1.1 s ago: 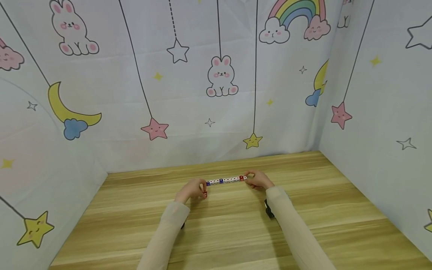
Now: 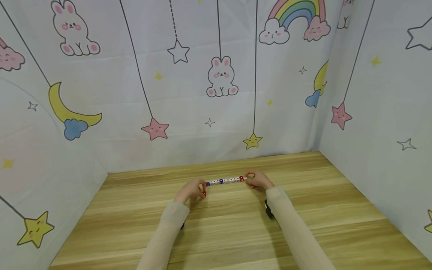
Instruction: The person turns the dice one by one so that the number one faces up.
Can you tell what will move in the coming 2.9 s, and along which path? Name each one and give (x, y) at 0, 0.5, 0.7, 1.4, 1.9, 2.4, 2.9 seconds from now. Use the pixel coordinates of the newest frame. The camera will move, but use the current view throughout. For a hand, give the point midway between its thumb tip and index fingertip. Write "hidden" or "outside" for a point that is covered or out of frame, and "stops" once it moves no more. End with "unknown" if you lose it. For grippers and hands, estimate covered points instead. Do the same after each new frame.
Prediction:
small red die: (204, 195) (204, 195) (204, 195) (199, 191) (197, 185) (202, 184) (201, 184)
left hand: (202, 193) (201, 191) (201, 193) (197, 191) (195, 186) stops

